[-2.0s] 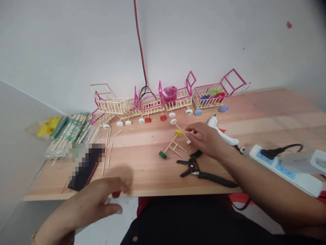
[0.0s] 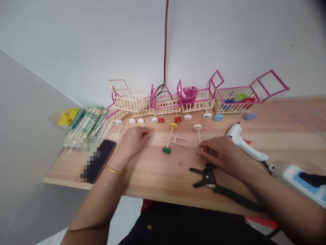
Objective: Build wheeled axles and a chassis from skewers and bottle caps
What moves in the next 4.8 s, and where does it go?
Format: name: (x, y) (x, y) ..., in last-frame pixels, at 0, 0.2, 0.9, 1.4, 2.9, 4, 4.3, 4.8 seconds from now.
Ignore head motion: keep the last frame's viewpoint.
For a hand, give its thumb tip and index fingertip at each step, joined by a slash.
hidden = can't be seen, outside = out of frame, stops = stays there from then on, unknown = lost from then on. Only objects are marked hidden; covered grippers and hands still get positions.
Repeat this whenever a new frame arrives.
short wooden skewer piece: (130, 130) (130, 130) (131, 130) (152, 130) (196, 153) stops
left hand: (149, 136)/(150, 135) (125, 137)/(124, 140) (132, 133)/(129, 134) (155, 135)/(153, 135) (200, 151)/(198, 153) (204, 156)/(198, 158) stops
right hand: (198, 153)/(201, 151) (200, 152)/(201, 149) (201, 150)/(201, 151) (206, 145)/(204, 145) (198, 165)/(193, 147) (197, 164)/(195, 150) (197, 164)/(196, 152) (197, 164)/(196, 149)

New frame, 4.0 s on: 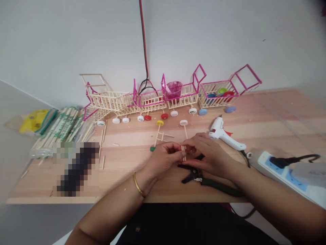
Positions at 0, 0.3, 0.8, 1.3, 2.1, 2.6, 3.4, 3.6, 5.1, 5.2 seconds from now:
left hand: (190, 153)/(184, 155) (189, 153)/(185, 154) (190, 151)/(184, 154) (190, 152)/(185, 155) (184, 155)/(187, 156) (189, 153)/(190, 155) (189, 154)/(189, 156) (188, 153)/(188, 155) (189, 154)/(196, 158) (189, 154)/(195, 158)
right hand: (184, 161)/(181, 148) (184, 161)/(182, 149) (184, 161)/(183, 146) (183, 162)/(182, 146) (188, 153)/(187, 153) (190, 150)/(186, 148) (192, 152)/(184, 150) (192, 150)/(185, 147) (191, 149)/(190, 153) (191, 149)/(190, 153)

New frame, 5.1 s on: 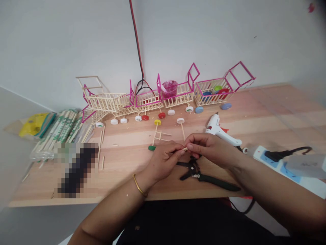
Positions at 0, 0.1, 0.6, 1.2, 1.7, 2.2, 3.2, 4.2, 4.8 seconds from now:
short wooden skewer piece: (184, 149) (184, 149) (185, 151) (185, 149) (183, 148) (184, 143) (178, 145) (174, 144) (177, 146)
short wooden skewer piece: (186, 150) (186, 150) (187, 152) (187, 150) (186, 148) (185, 145) (180, 147) (176, 147) (179, 149)
left hand: (186, 151)/(192, 154) (186, 151)/(192, 155) (186, 153)/(192, 155) (186, 151)/(192, 155) (184, 150)/(187, 151) (185, 152)/(181, 145) (183, 148)/(179, 154) (177, 141)/(176, 143) (181, 144)/(179, 147)
right hand: (187, 146)/(187, 150) (187, 146)/(187, 151) (187, 148)/(189, 153) (187, 144)/(187, 151) (184, 150)/(184, 149) (191, 141)/(192, 148) (181, 157)/(180, 161) (184, 151)/(183, 151) (186, 152)/(189, 152)

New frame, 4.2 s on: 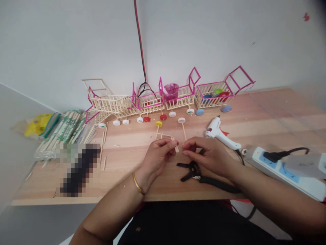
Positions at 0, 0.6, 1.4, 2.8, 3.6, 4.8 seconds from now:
black wire stripper pliers: (196, 172) (196, 172) (196, 173) (197, 152) stops
short wooden skewer piece: (175, 145) (179, 147) (175, 144) (181, 152) (181, 154) (182, 155)
left hand: (178, 142)/(177, 144) (182, 146)/(180, 148) (177, 145)/(179, 147) (186, 153)/(195, 156) stops
right hand: (185, 152)/(184, 152) (187, 153)/(190, 153) (210, 185)/(191, 161) (207, 159)/(189, 140) (204, 159)/(189, 142) (204, 161)/(189, 142)

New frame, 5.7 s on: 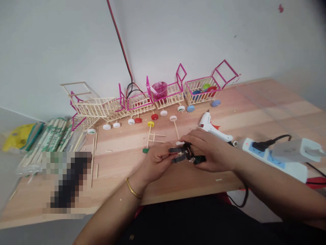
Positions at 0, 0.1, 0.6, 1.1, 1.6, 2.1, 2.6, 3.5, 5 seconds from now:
black wire stripper pliers: (188, 152) (188, 152) (189, 154) (189, 153) (189, 154) (193, 146) (186, 149) (187, 151) (185, 170)
short wooden skewer piece: (173, 154) (173, 155) (173, 156) (173, 156) (173, 157) (178, 148) (169, 149) (170, 152) (159, 139)
short wooden skewer piece: hidden hidden hidden hidden hidden (181, 157) hidden hidden (163, 144)
left hand: (179, 155)/(180, 161) (179, 154)/(181, 161) (179, 155)/(185, 160) (179, 156)/(182, 164) (181, 159)/(181, 166) (182, 162)/(185, 155) (179, 154)/(177, 152) (179, 155)/(177, 159) (164, 138)/(165, 130)
right hand: (195, 160)/(180, 142) (194, 160)/(180, 142) (193, 160)/(180, 143) (193, 158)/(181, 142) (194, 160)/(181, 144) (197, 157)/(183, 149) (193, 159)/(180, 143) (192, 158)/(182, 145) (190, 182)/(176, 164)

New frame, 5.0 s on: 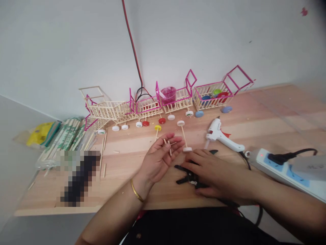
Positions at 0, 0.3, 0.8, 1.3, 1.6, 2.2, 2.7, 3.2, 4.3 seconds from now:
axle with two white caps: (184, 136) (184, 136) (184, 136) (184, 136) (184, 136) (184, 136) (184, 137) (183, 144) (185, 141)
short wooden skewer piece: (167, 144) (177, 153) (182, 156) (186, 158) (187, 155) (185, 157) (179, 148) (151, 133) (183, 155)
short wooden skewer piece: (170, 150) (180, 156) (185, 155) (188, 154) (191, 154) hidden hidden hidden hidden
left hand: (171, 143)/(173, 135) (183, 155)/(185, 151) (185, 163)/(195, 156) (186, 159)/(190, 158) (184, 156)/(186, 157) (186, 157)/(187, 158) (176, 150)/(178, 150) (151, 137)/(152, 135) (183, 157)/(188, 154)
right hand: (197, 191)/(182, 171) (187, 166)/(183, 162) (190, 156)/(188, 156) (192, 161)/(188, 159) (192, 157)/(187, 153) (190, 161)/(184, 157) (191, 149)/(186, 143) (186, 162)/(183, 159) (189, 157)/(186, 154)

